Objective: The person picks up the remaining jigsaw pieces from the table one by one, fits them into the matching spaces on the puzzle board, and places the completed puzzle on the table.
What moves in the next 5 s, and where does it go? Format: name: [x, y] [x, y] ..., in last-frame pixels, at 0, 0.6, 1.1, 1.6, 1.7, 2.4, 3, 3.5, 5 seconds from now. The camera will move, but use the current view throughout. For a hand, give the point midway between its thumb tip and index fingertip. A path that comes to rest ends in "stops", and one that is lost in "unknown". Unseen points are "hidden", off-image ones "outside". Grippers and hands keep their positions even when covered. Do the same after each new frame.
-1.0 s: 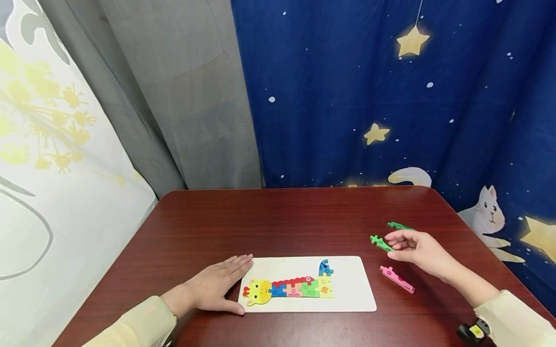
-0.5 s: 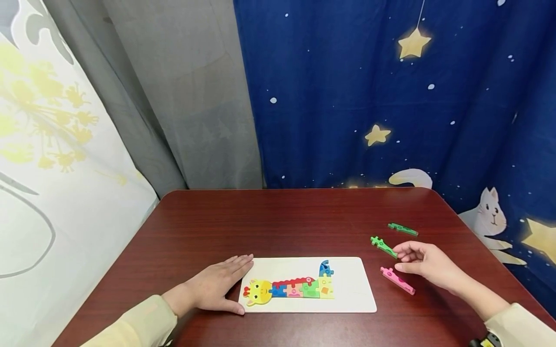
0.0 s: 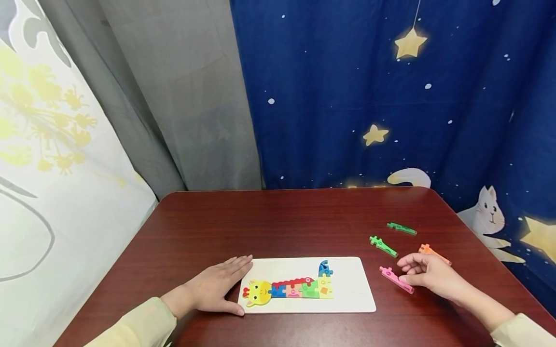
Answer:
pink giraffe leg puzzle piece: [396, 280] [396, 280] [396, 280] [396, 280] [396, 280] [395, 279] [395, 278] [395, 275] [384, 261]
right hand: [395, 274] [397, 283] [396, 288] [395, 288] [395, 287] [395, 286] [395, 286] [396, 282] [384, 267]

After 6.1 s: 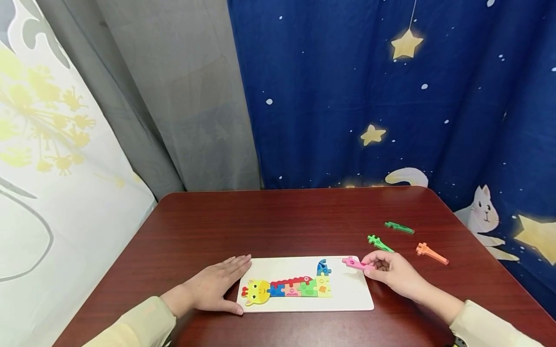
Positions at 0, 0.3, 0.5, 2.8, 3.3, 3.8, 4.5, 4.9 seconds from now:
pink giraffe leg puzzle piece: [359, 265] [354, 268] [352, 269] [346, 290] stops
right hand: [359, 269] [355, 271] [353, 274] [346, 294] stops

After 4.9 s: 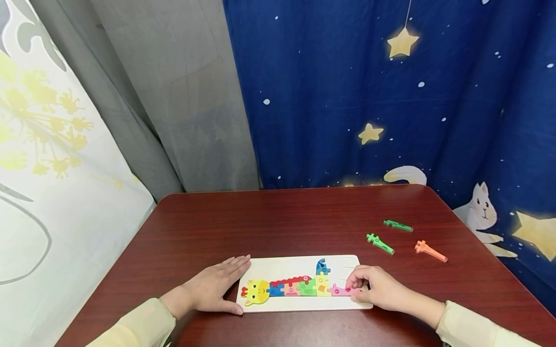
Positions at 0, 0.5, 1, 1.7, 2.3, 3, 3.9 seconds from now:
right hand: [347, 295] [346, 294] [347, 285] [357, 260] [373, 241] [386, 244] [385, 251]

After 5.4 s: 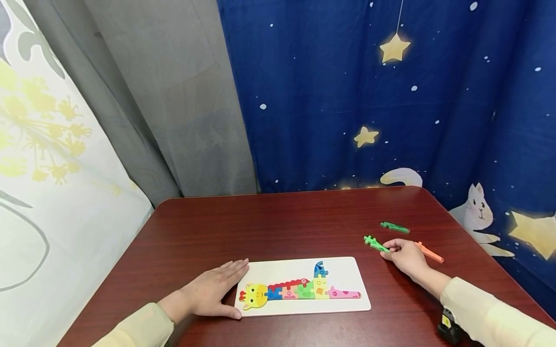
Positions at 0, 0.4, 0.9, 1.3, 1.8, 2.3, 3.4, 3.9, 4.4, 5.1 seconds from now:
light green giraffe leg puzzle piece: [377, 246] [378, 246] [377, 245] [378, 243] [377, 240] [371, 238] [357, 244] [351, 249] [346, 258] [339, 271]
right hand: [379, 253] [379, 253] [380, 252] [381, 251] [379, 248] [373, 245] [360, 250] [355, 253] [349, 263] [344, 275]

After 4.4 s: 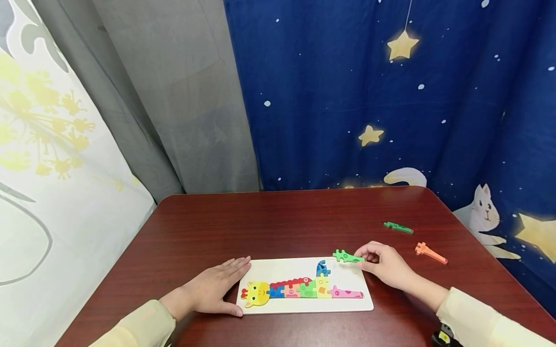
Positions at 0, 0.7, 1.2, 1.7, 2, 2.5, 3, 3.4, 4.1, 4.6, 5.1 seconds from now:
light green giraffe leg puzzle piece: [349, 257] [343, 271] [342, 276] [343, 278] [343, 280] [344, 282] stops
right hand: [352, 263] [346, 275] [345, 278] [345, 281] [345, 283] stops

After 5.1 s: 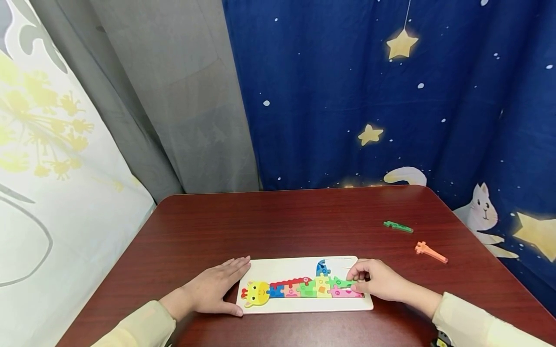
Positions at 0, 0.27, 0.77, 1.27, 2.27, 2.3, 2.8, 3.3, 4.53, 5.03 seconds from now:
right hand: [345, 286] [345, 286] [345, 282] [348, 270] [371, 245] [372, 245] [391, 237] [408, 234] [431, 249] [431, 255]

